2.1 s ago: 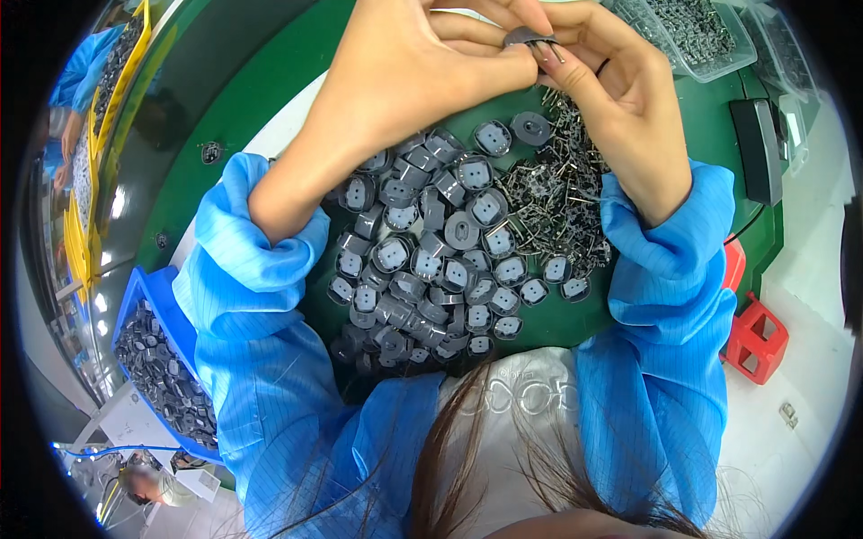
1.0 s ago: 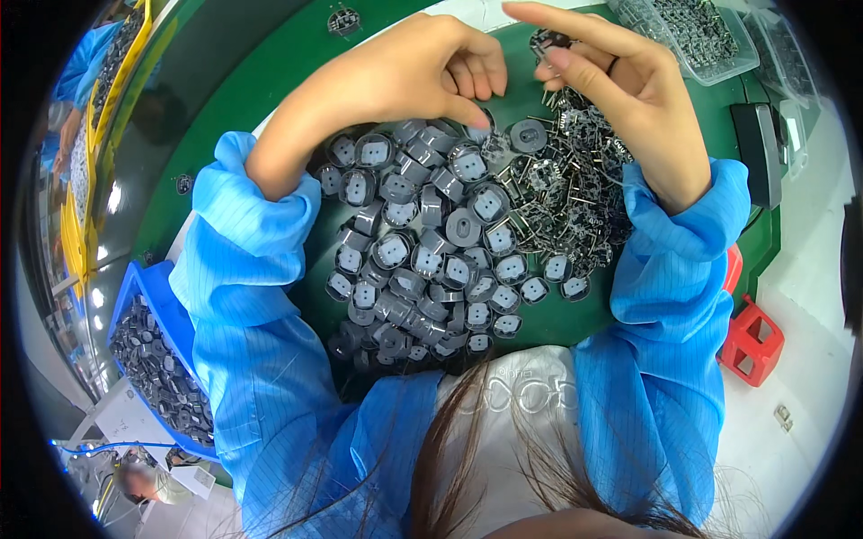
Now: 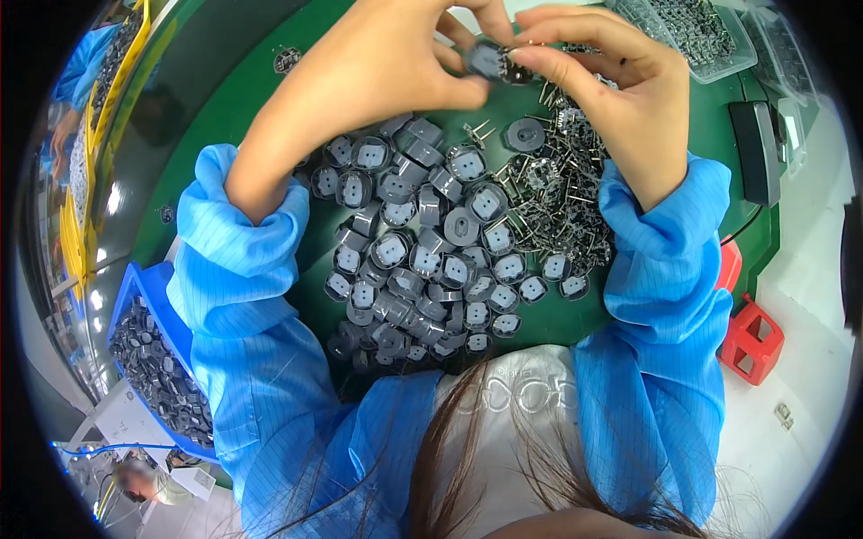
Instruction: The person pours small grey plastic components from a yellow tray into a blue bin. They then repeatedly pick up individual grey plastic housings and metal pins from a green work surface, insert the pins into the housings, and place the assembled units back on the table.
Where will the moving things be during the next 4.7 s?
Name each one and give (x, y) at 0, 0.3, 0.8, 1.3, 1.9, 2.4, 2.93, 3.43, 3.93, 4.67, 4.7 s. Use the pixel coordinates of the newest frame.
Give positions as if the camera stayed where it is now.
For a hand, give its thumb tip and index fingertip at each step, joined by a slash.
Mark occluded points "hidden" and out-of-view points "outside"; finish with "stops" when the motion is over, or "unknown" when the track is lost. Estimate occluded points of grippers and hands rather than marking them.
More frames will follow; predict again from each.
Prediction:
grey plastic housing: (485, 59) (505, 63) (513, 61) (517, 46) (378, 9) (346, 27) (297, 61) (236, 120) stops
round circuit board with metal pins: (518, 67) (523, 64) (527, 62) (521, 41) (379, 9) (346, 28) (297, 62) (236, 120) stops
grey plastic housing: hidden hidden hidden (392, 122) (392, 122) (399, 118) (469, 40) (515, 64) (516, 67) (526, 64) (526, 62)
round circuit board with metal pins: hidden hidden hidden hidden hidden (544, 63) (541, 70) (531, 65) (526, 69) (528, 60) (528, 56)
left hand: (490, 92)/(490, 48) (504, 94)/(500, 55) (514, 94)/(511, 58) (501, 58)/(506, 33) (360, 7)/outside (397, 133)/(418, 83) (465, 49)/(497, 43) (522, 107)/(531, 40) (510, 101)/(497, 57) (484, 75)/(500, 37) (489, 75)/(498, 39)
right hand: (516, 55)/(516, 35) (525, 49)/(527, 29) (528, 45)/(534, 24) (512, 51)/outside (556, 80)/(537, 54) (555, 73)/(539, 48) (536, 71)/(506, 30) (526, 53)/(529, 31) (534, 46)/(535, 24) (538, 52)/(530, 17) (535, 48)/(526, 7)

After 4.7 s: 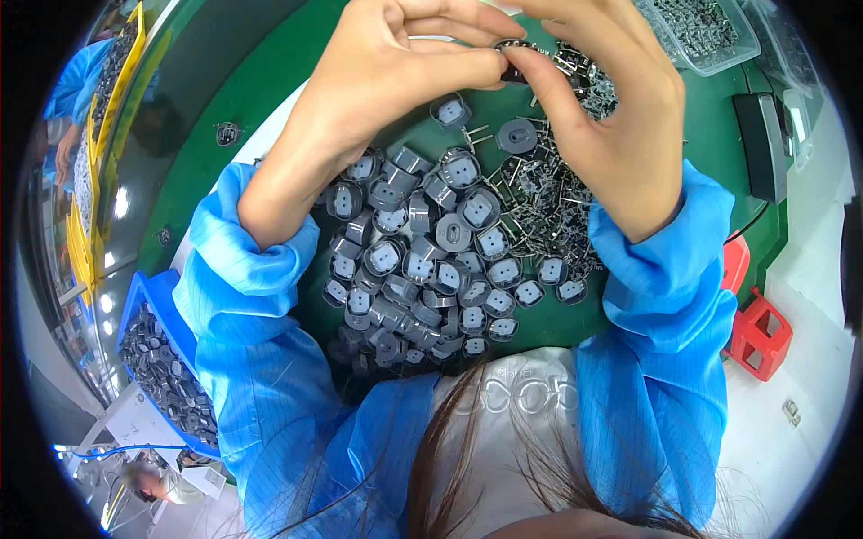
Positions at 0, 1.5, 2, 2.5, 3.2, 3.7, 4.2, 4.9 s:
grey plastic housing: (514, 62) (307, 47) stops
round circuit board with metal pins: (516, 55) (307, 47) stops
grey plastic housing: (452, 110) (480, 56) (480, 47) (488, 59) (494, 62) (362, 15) (333, 31) (275, 72)
round circuit board with metal pins: hidden (513, 60) (516, 54) (502, 63) (503, 64) (363, 15) (335, 30) (275, 72)
grey plastic housing: (349, 115) (349, 115) (349, 115) (349, 115) (349, 115) (349, 115) (390, 95) (475, 74)
round circuit board with metal pins: hidden hidden hidden hidden hidden (515, 99) (514, 101) (491, 76)
left hand: (480, 76)/(490, 38) (479, 90)/(509, 46) (496, 86)/(497, 36) (504, 95)/(488, 48) (474, 79)/(487, 49) (342, 17)/outside (376, 111)/(379, 74) (471, 108)/(484, 68)
right hand: (526, 47)/(513, 4) (540, 57)/(532, 33) (531, 44)/(524, 22) (529, 56)/(521, 37) (502, 62)/(489, 22) (516, 101)/(546, 90) (522, 88)/(519, 68) (504, 63)/(507, 8)

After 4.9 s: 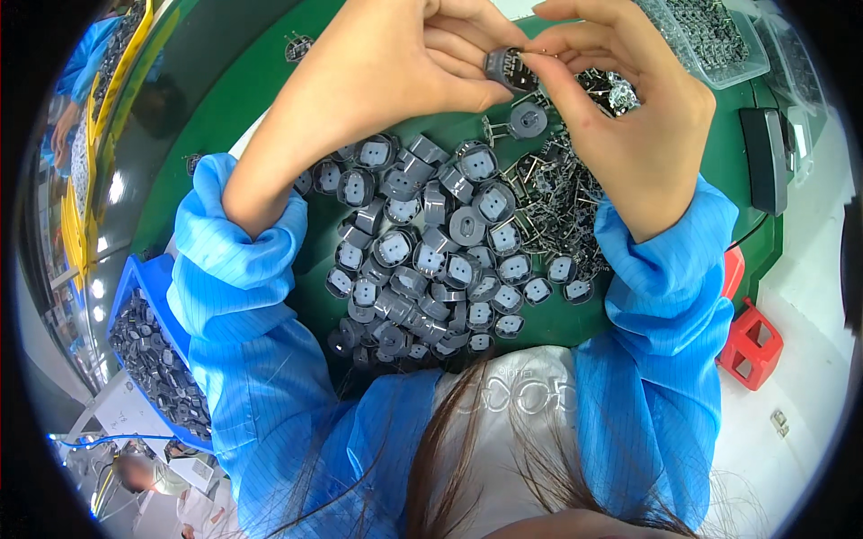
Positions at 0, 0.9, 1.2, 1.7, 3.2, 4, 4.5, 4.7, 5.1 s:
grey plastic housing: (504, 67) (528, 62) (516, 58) (433, 9) (219, 111) stops
round circuit board with metal pins: (520, 71) (524, 57) (521, 64) hidden (219, 111) stops
grey plastic housing: (527, 120) (527, 120) (527, 120) (527, 120) (513, 71) (501, 56) (384, 12) (251, 109) (251, 109)
round circuit board with metal pins: hidden hidden hidden hidden (527, 74) (510, 63) (386, 12) (251, 109) (251, 109)
round circuit board with metal pins: (492, 131) (492, 131) (492, 131) (492, 131) (492, 131) (492, 131) (501, 132) (504, 132) (568, 57)
left hand: (496, 101)/(510, 63) (480, 74)/(498, 35) (488, 74)/(503, 37) outside (502, 108)/(512, 60) (486, 78)/(498, 36) outside (498, 45)/(517, 11) (527, 50)/(544, 21)
right hand: (531, 60)/(541, 7) (529, 59)/outside (514, 75)/(489, 16) (537, 80)/(523, 51) (530, 65)/(542, 47) (508, 74)/(489, 27) (497, 157)/(489, 111) (504, 156)/(496, 115) (574, 65)/(563, 32)

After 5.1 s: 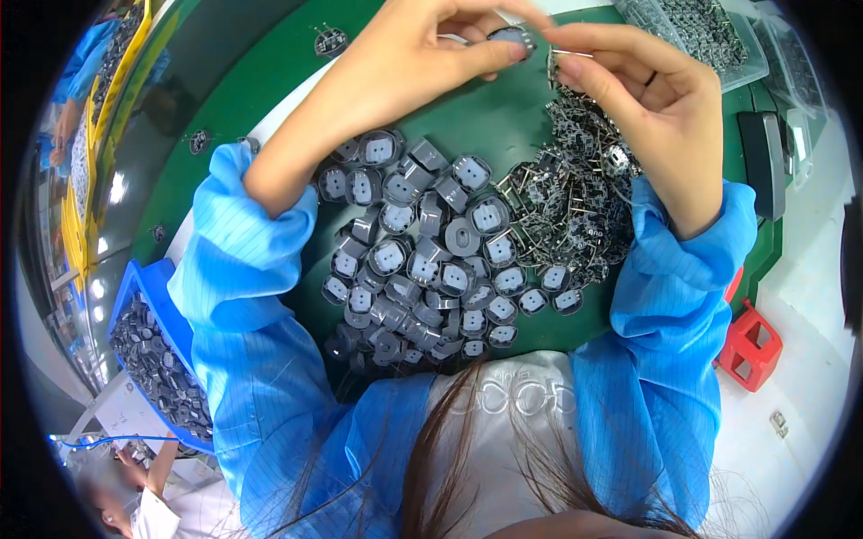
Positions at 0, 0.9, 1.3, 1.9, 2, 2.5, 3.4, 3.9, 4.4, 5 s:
grey plastic housing: (510, 42) (534, 69) (534, 68) (514, 46) (512, 44) (422, 36) (295, 50) stops
round circuit board with metal pins: (557, 65) (549, 72) (544, 69) (522, 50) (519, 48) (423, 37) (295, 50) stops
grey plastic housing: (471, 172) (471, 172) (471, 172) (471, 172) (471, 172) (471, 172) (475, 86) (503, 84) (505, 84) (520, 70)
round circuit board with metal pins: hidden hidden hidden hidden hidden (501, 189) (522, 94) (512, 88) (518, 86) (551, 63)
left hand: (515, 56)/(533, 26) (521, 95)/(524, 52) (513, 95)/(514, 55) (503, 72)/(502, 30) (491, 50)/(491, 19) (398, 38)/(413, 5) (462, 104)/(468, 67) (495, 113)/(494, 77) (493, 115)/(493, 83) (505, 105)/(500, 61)
right hand: (564, 72)/(553, 37) (560, 63)/(557, 31) (555, 71)/(555, 34) (516, 68)/(495, 32) (511, 77)/(509, 49) (519, 190)/(516, 165) (522, 98)/(527, 65) (506, 60)/(510, 34) (515, 66)/(511, 44) (547, 54)/(551, 33)

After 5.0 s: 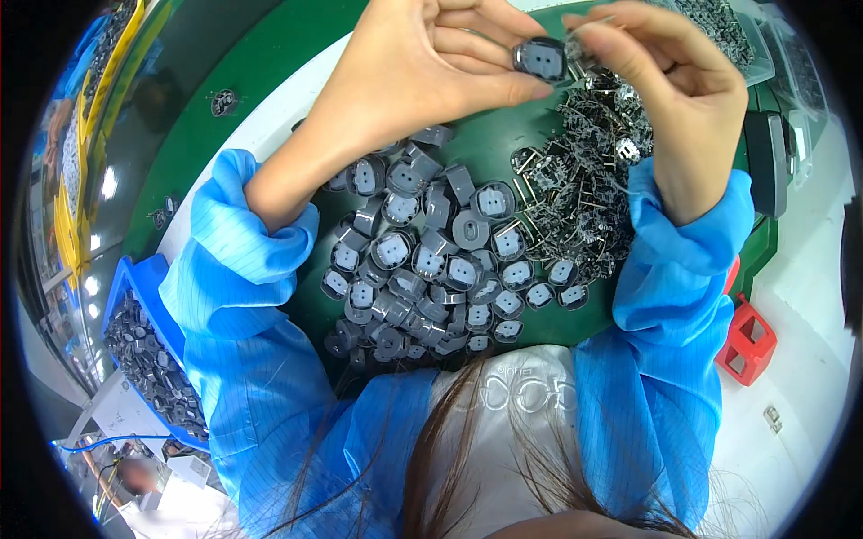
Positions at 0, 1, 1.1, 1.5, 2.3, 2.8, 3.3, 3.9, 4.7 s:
grey plastic housing: (541, 59) (537, 68) (535, 69) (522, 42) outside (339, 3) stops
round circuit board with metal pins: (578, 54) (539, 63) (538, 61) (532, 50) outside (339, 3) stops
grey plastic housing: (431, 135) (431, 135) (431, 135) (431, 135) (431, 135) (431, 135) (450, 113) (491, 92) (530, 67)
round circuit board with metal pins: hidden hidden hidden hidden hidden (599, 34) (548, 64) (535, 96) (543, 70)
left hand: (520, 93)/(515, 49) (517, 78)/(522, 45) (503, 78)/(510, 44) (501, 67)/(512, 34) outside (428, 133)/(458, 90) (437, 106)/(477, 72) (467, 107)/(488, 70) (498, 94)/(514, 45)
right hand: (567, 45)/(571, 25) (538, 61)/(537, 33) (525, 56)/(519, 8) (528, 67)/(508, 22) (568, 51)/(585, 18) (587, 27)/(591, 26) (541, 79)/(514, 35) (524, 93)/(500, 58) (541, 53)/(549, 36)

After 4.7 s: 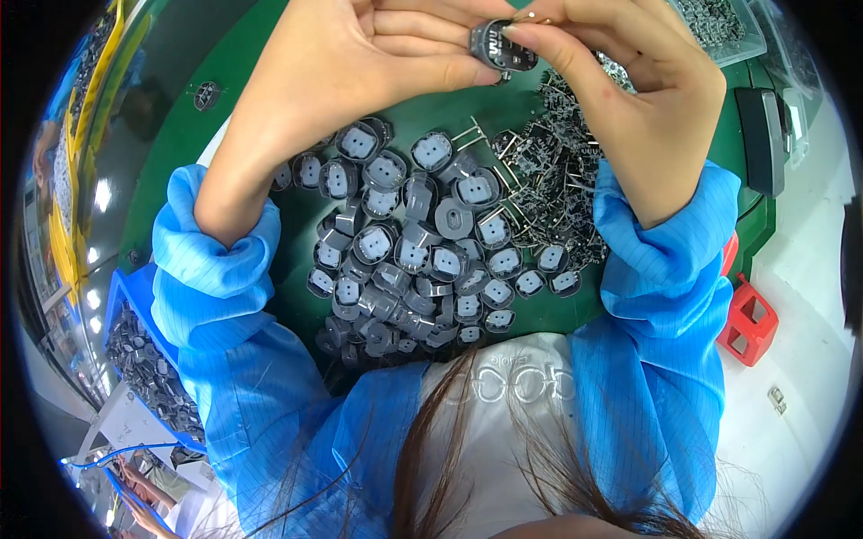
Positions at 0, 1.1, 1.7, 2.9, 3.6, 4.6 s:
grey plastic housing: (496, 44) (464, 35) hidden (236, 67) (236, 67) hidden
round circuit board with metal pins: (512, 47) (471, 46) hidden (236, 67) (236, 67) hidden
grey plastic housing: (357, 140) (357, 140) (357, 140) (459, 22) (477, 58) hidden
round circuit board with metal pins: hidden hidden (482, 64) (496, 52) (489, 60) hidden
left hand: (470, 77)/(484, 26) (410, 54)/(429, 4) (346, 54)/(372, 22) (433, 70)/(499, 0) (474, 96)/(475, 46) outside
right hand: (512, 31)/(518, 12) (465, 53)/(438, 13) (498, 54)/(492, 37) (498, 39)/outside (500, 38)/(489, 10) (492, 127)/(464, 97)

